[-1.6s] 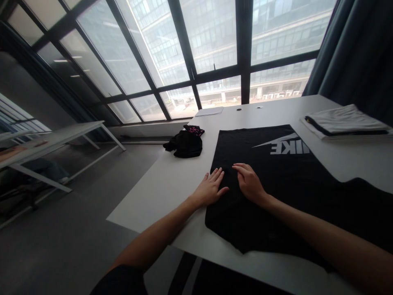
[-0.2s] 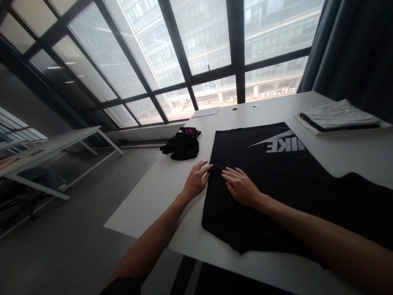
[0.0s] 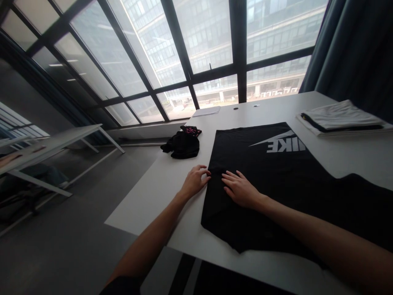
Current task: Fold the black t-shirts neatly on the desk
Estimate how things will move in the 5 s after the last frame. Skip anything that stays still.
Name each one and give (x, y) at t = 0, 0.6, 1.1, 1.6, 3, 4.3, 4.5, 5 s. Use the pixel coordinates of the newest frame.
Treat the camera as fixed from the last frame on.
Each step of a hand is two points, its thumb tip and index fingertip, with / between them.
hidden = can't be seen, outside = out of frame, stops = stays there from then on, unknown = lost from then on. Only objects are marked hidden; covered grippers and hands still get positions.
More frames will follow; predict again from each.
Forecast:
black Nike t-shirt: (266, 179) (266, 179) (265, 179) (264, 178) (253, 169) (250, 168) stops
left hand: (210, 177)/(211, 176) (214, 175)/(220, 169) (229, 177)/(227, 165) (240, 190)/(237, 173) (309, 205)/(317, 188) (324, 177)/(331, 173) (307, 160)/(310, 156) (312, 180)/(318, 157)
right hand: (225, 187)/(219, 181) (225, 188)/(219, 181) (234, 168)/(230, 173) (239, 161)/(233, 167) (372, 190)/(384, 193) (377, 181)/(358, 163) (326, 185)/(314, 167) (363, 234)/(356, 213)

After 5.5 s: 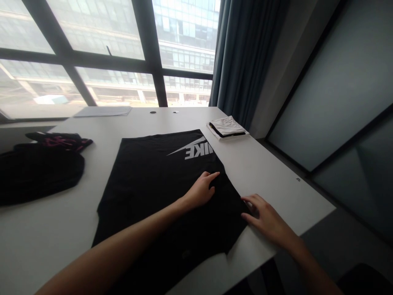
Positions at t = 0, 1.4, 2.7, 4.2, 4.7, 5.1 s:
left hand: (214, 187)/(221, 172) (231, 208)/(230, 209) (227, 199)/(225, 179) stops
right hand: (245, 213)/(239, 199) (224, 171)/(225, 171) (228, 180)/(225, 167) (227, 195)/(223, 180) (222, 185)/(220, 172) (227, 164)/(224, 156)

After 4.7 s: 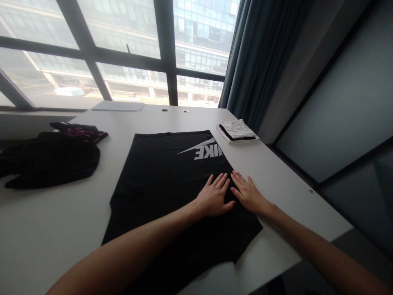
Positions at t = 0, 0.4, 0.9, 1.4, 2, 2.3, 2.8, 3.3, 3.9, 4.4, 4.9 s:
black Nike t-shirt: (176, 186) (176, 184) (177, 185) (176, 187) (178, 186) (177, 184) (179, 190) (182, 194) stops
left hand: (236, 203)/(232, 179) (236, 203)/(232, 180) (238, 204)/(234, 182) (229, 190)/(228, 176) (248, 220)/(257, 208) (253, 268)/(266, 236) (244, 221)/(260, 205) (148, 206)/(150, 186) (148, 205)/(146, 185) (152, 210)/(150, 187) (166, 231)/(176, 204)
right hand: (231, 188)/(229, 174) (237, 167)/(234, 159) (241, 168)/(238, 160) (237, 171)/(236, 164) (232, 174)/(229, 165) (230, 175)/(229, 166) (232, 173)/(229, 163) (216, 193)/(215, 177) (221, 187)/(219, 173) (222, 186)/(220, 171) (219, 190)/(218, 175)

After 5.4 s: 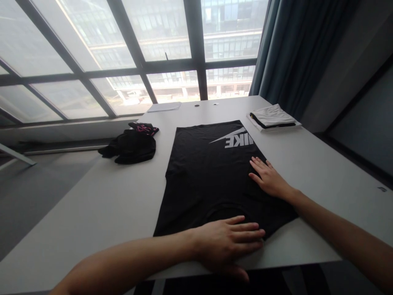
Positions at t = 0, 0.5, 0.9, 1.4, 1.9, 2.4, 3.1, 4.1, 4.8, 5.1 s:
black Nike t-shirt: (215, 175) (215, 175) (215, 173) (214, 157) stops
left hand: (250, 278)/(268, 247) (205, 183)/(209, 168) (188, 184)/(186, 168) (189, 166)/(187, 153) (191, 169)/(186, 155) (195, 169)/(188, 156) (191, 166)/(188, 154) (194, 170)/(191, 157) stops
right hand: (250, 174)/(248, 161) (251, 171)/(248, 158) (248, 174)/(249, 161) (242, 157)/(243, 147) (250, 153)/(250, 144) (243, 158)/(246, 149) (262, 143)/(264, 135) (244, 157)/(245, 146) stops

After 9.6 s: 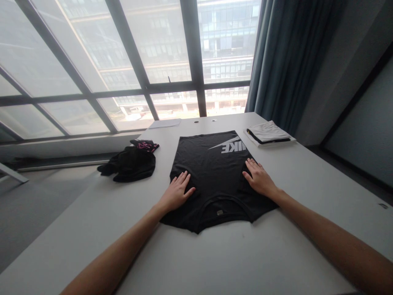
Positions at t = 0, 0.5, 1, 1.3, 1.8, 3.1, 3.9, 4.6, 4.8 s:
right hand: (244, 172)/(245, 162) (243, 173)/(245, 163) (243, 174)/(245, 165) (243, 174)/(245, 164) (243, 173)/(240, 163) (245, 173)/(245, 164) (262, 221)/(253, 210) (262, 216)/(259, 219) (262, 216)/(260, 220)

